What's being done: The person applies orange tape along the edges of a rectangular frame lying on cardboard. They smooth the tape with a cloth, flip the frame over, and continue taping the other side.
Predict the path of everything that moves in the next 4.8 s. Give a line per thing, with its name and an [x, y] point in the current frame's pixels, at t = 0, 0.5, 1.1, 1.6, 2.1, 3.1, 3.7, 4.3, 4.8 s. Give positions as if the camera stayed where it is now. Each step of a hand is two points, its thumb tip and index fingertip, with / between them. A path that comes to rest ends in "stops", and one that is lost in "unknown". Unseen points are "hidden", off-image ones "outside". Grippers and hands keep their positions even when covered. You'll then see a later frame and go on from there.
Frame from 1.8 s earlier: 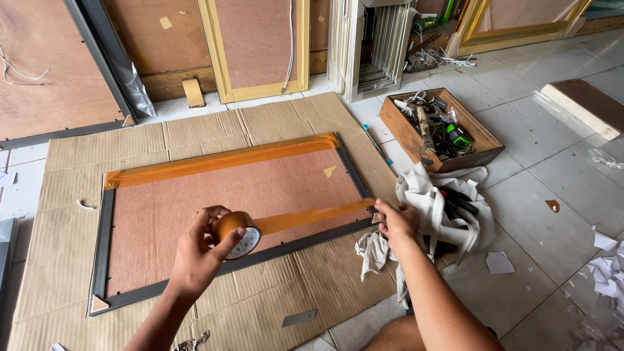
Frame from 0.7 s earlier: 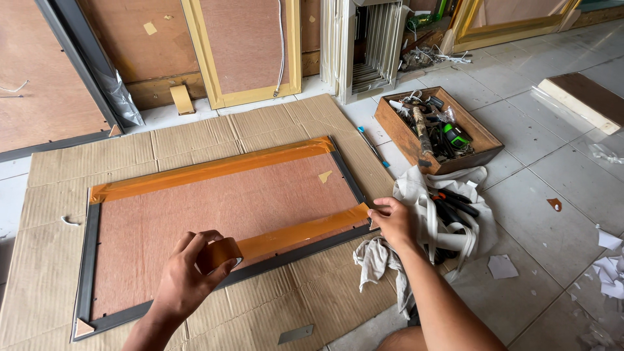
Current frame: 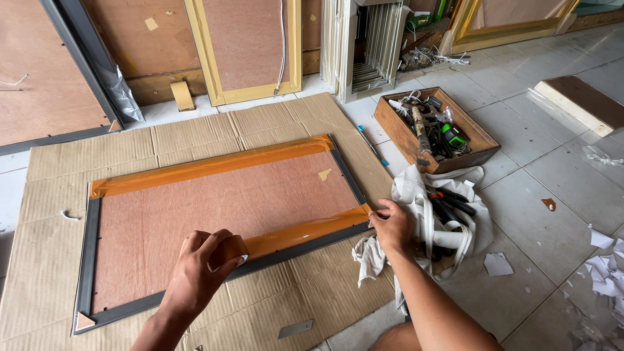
orange tape roll: [228, 253] [227, 243] [228, 251] [228, 250] [228, 253] [231, 255] [217, 248] [212, 256] [214, 242]
small white cloth: [370, 257] [370, 257] [370, 257] [370, 257] [374, 245] [309, 237] [361, 217] [269, 251] [364, 216]
left hand: [240, 261]/[234, 237] [236, 252]/[227, 227] [240, 259]/[233, 236] [240, 258]/[233, 235] [238, 256]/[234, 240] [239, 256]/[230, 235] [235, 253]/[225, 227] [227, 259]/[219, 239] [141, 233]/[126, 238]
right hand: [371, 212]/[378, 201] [376, 202]/[387, 194] [373, 212]/[378, 203] [366, 202]/[384, 198] [372, 228]/[367, 222] [308, 230]/[307, 230] [368, 229]/[361, 210] [275, 264]/[262, 250] [372, 229]/[359, 210]

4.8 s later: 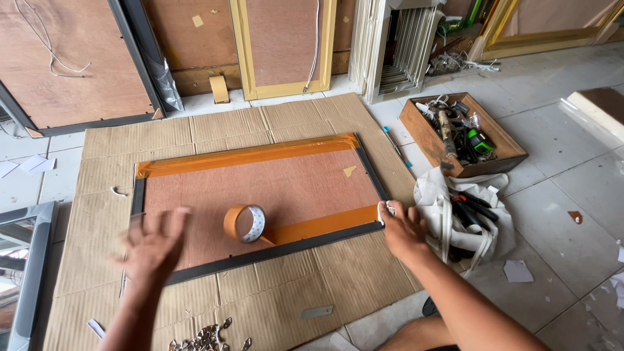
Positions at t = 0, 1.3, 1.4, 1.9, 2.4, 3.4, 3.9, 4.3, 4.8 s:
orange tape roll: [245, 223] [115, 273] [113, 277] [115, 288] [121, 287] [108, 278] [110, 287] [111, 291] [98, 298]
small white cloth: [384, 212] [328, 221] [327, 221] [261, 245] [330, 217] [217, 253] [205, 258] [228, 262] [264, 329]
left hand: [184, 208]/[168, 213] [124, 284]/[120, 252] [136, 270]/[126, 252] [135, 274]/[133, 268] [154, 273]/[152, 249] [144, 256]/[143, 259] [143, 263]/[143, 261] [154, 251]/[142, 242] [245, 323]/[268, 288]
right hand: [392, 224]/[381, 206] [336, 243]/[320, 222] [335, 244]/[320, 221] [260, 275]/[237, 254] [327, 242]/[320, 221] [192, 292]/[166, 274] [172, 294]/[152, 288] [197, 286]/[186, 283] [316, 313]/[314, 307]

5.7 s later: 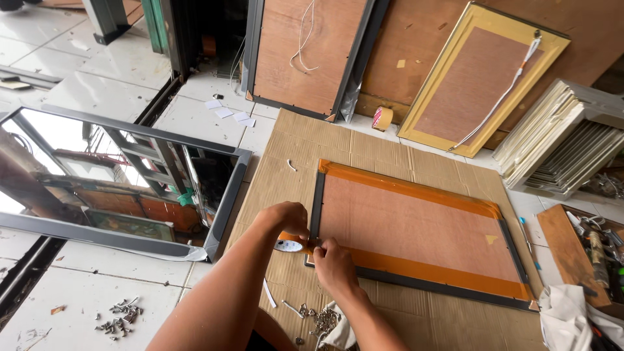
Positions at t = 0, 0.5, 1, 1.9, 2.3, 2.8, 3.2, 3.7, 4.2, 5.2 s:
orange tape roll: [289, 240] [289, 242] [293, 246] [421, 323] [425, 347] [429, 318] [418, 272] [427, 255] [433, 270] [420, 271]
flat metal blade: [312, 244] hidden hidden [394, 310] stops
dark rectangular frame with plywood back and orange tape: [416, 227] [416, 227] [416, 227] [416, 227] [416, 227] [416, 227] [428, 234] [445, 240] stops
left hand: [301, 240]/[299, 236] [311, 235]/[306, 232] [311, 240]/[307, 235] [408, 321]/[413, 309] outside/[406, 323] [410, 335]/[416, 322] [400, 288]/[398, 281] [401, 275]/[402, 269] [410, 289]/[411, 284] [404, 287]/[401, 282]
right hand: [321, 248]/[322, 256] [312, 247]/[313, 251] [308, 245]/[310, 247] [438, 350]/[438, 327] outside/[427, 332] [426, 333]/[424, 303] [418, 294]/[427, 269] [426, 289]/[421, 273] [422, 287]/[444, 282] [411, 288]/[428, 278]

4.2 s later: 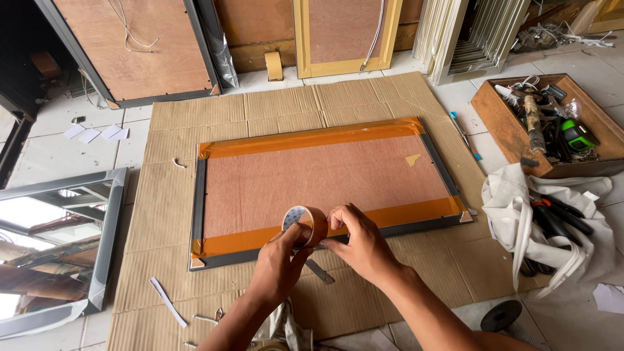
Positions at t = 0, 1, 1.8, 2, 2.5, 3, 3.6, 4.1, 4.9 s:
orange tape roll: [305, 226] [302, 230] [305, 233] [308, 236] [305, 231] [300, 230] [268, 236] [270, 227] [271, 231]
left hand: [309, 250]/[307, 244] [309, 249]/[304, 244] [307, 253]/[309, 247] [307, 258]/[311, 252] [305, 253]/[308, 246] [300, 249]/[309, 218] [262, 245]/[266, 221] [282, 226]/[269, 210] [286, 238]/[277, 217]
right hand: [324, 242]/[337, 230] [316, 247]/[329, 230] [329, 234]/[324, 219] [334, 237]/[333, 232] [325, 229]/[324, 225] [329, 220]/[330, 227] [460, 188]/[462, 188] [464, 200]/[464, 200] [455, 219]/[463, 207]

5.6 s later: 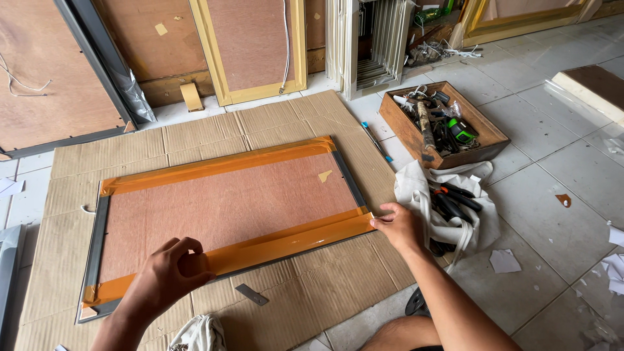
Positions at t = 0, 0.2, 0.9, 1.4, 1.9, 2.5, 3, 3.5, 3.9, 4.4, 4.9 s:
orange tape roll: [193, 267] [193, 266] [194, 267] [194, 270] [193, 271] [203, 267] [203, 269] [205, 268] stops
small white cloth: [198, 334] [198, 334] [198, 334] outside outside [373, 230] [289, 253] [331, 240] [372, 237] [375, 224] [337, 233]
left hand: [211, 279]/[200, 260] [212, 277]/[199, 259] [212, 276]/[202, 259] [215, 275]/[203, 256] [212, 278]/[200, 260] [215, 273]/[206, 254] [214, 273]/[205, 258] [219, 273]/[209, 256] stops
right hand: [370, 222]/[379, 209] [376, 222]/[387, 211] [361, 209]/[368, 207] [199, 319]/[212, 307] [234, 309]/[244, 310] [372, 231]/[373, 220] [280, 249]/[285, 252] [331, 271]/[318, 241] [369, 262]/[364, 230] [364, 246]/[365, 215] [340, 258]/[327, 231]

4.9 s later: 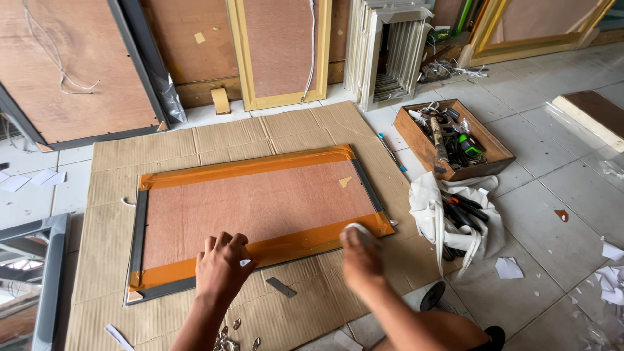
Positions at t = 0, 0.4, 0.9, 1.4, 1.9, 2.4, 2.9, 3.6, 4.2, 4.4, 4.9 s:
orange tape roll: [239, 256] [234, 258] [127, 275] [134, 287] [161, 293] [153, 294] [162, 293] [159, 295] [163, 292] [165, 291] [112, 314]
small white cloth: [359, 233] [316, 241] [319, 243] [321, 242] [337, 234] [339, 233] [337, 233] [229, 273] [272, 265] [290, 255] [322, 241]
left hand: [254, 264]/[244, 246] [240, 267]/[238, 235] [121, 279]/[130, 250] [138, 266]/[124, 285] [170, 276]/[158, 290] [161, 283]/[152, 271] [176, 279]/[161, 265] [176, 280]/[160, 272] [176, 276]/[163, 283] [173, 277]/[157, 289] [132, 304]/[120, 294]
right hand: [357, 257]/[344, 232] [320, 272]/[296, 242] [319, 280]/[301, 242] [316, 278]/[304, 243] [336, 267]/[324, 232] [334, 270]/[325, 232] [332, 271]/[324, 232] [236, 309]/[199, 279] [266, 306]/[253, 274] [286, 294]/[274, 259] [319, 270]/[308, 241]

